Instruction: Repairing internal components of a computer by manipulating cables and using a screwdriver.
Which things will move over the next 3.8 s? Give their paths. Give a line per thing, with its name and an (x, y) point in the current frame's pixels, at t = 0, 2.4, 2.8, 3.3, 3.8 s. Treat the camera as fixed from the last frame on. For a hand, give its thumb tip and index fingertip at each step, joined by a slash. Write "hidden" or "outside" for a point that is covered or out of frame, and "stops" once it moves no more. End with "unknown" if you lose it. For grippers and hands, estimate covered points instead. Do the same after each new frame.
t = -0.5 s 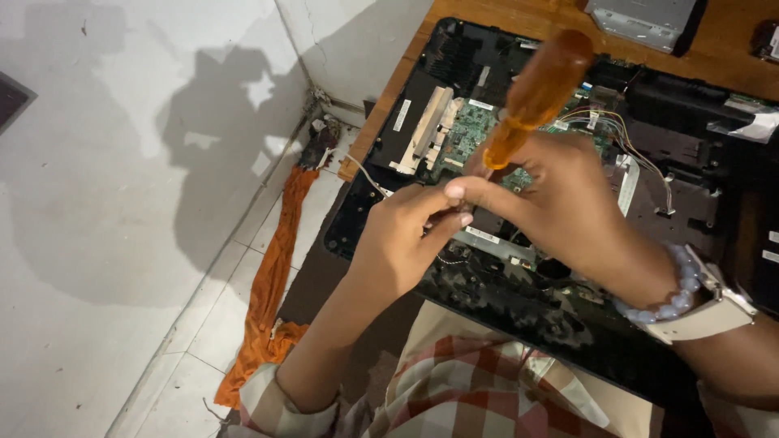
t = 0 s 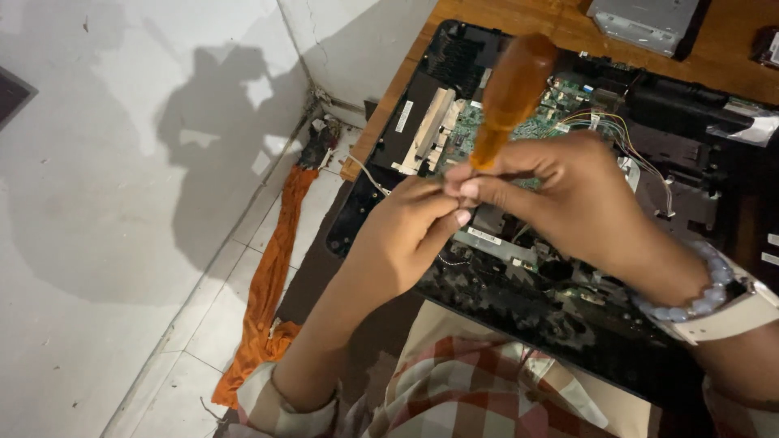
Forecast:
screwdriver with translucent orange handle: (506, 109) outside outside outside outside
right hand: (467, 193)/(453, 162) outside outside outside outside

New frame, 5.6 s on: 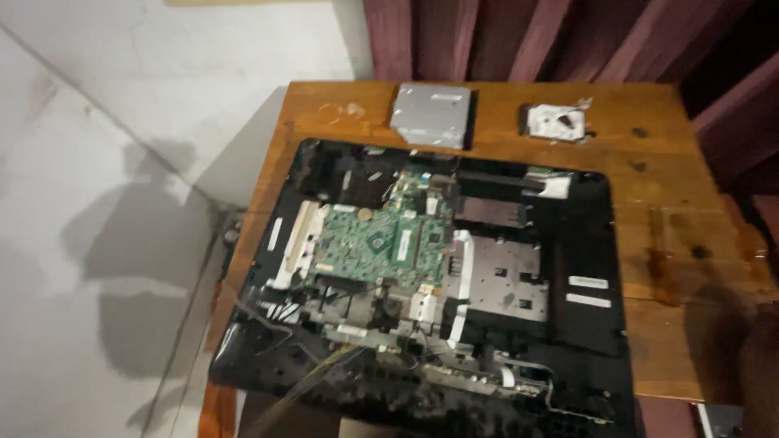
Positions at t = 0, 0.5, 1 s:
screwdriver with translucent orange handle: (749, 243) (738, 257) (738, 254)
right hand: (724, 312)/(726, 330) (764, 321)/(770, 300) (767, 322)/(772, 290)

